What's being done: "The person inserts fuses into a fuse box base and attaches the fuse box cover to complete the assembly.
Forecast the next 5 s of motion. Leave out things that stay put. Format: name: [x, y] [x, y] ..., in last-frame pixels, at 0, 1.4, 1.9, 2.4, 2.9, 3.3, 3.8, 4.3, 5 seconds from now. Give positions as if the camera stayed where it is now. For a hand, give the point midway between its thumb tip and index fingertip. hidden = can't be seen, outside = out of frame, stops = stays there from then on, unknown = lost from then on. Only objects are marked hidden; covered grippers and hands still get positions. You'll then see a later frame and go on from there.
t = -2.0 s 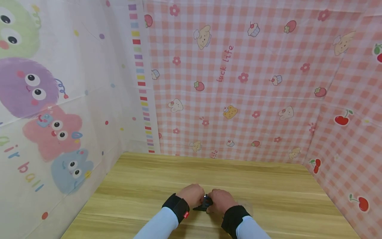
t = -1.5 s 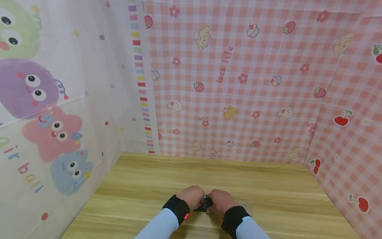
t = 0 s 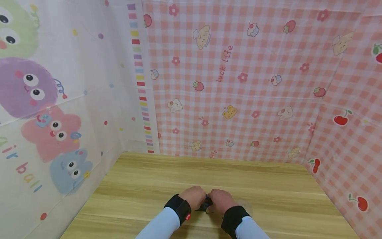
left hand: [199, 200] [200, 200] [200, 201] [200, 200] [199, 201] [199, 200] [198, 201] [196, 197] [189, 193]

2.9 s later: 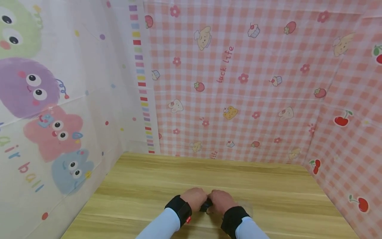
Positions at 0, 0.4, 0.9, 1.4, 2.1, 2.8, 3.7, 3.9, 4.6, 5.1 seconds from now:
left hand: [200, 201] [200, 200] [199, 201] [196, 198] [190, 193] [184, 197] stops
right hand: [207, 203] [207, 203] [207, 203] [207, 202] [209, 199] [222, 194] [235, 202] [238, 206] [241, 203] [239, 202]

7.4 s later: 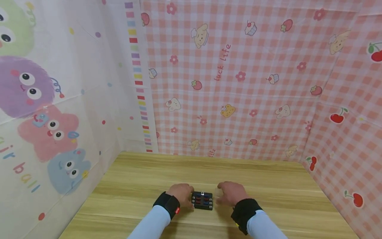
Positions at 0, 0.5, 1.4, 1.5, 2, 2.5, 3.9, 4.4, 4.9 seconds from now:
clear plastic fuse box cover: [219, 197] [216, 196] [210, 197] [209, 197] [204, 198] [202, 199] [199, 200] stops
right hand: [216, 192] [213, 191] [207, 193] [207, 193] [202, 195] [200, 197] [198, 199] stops

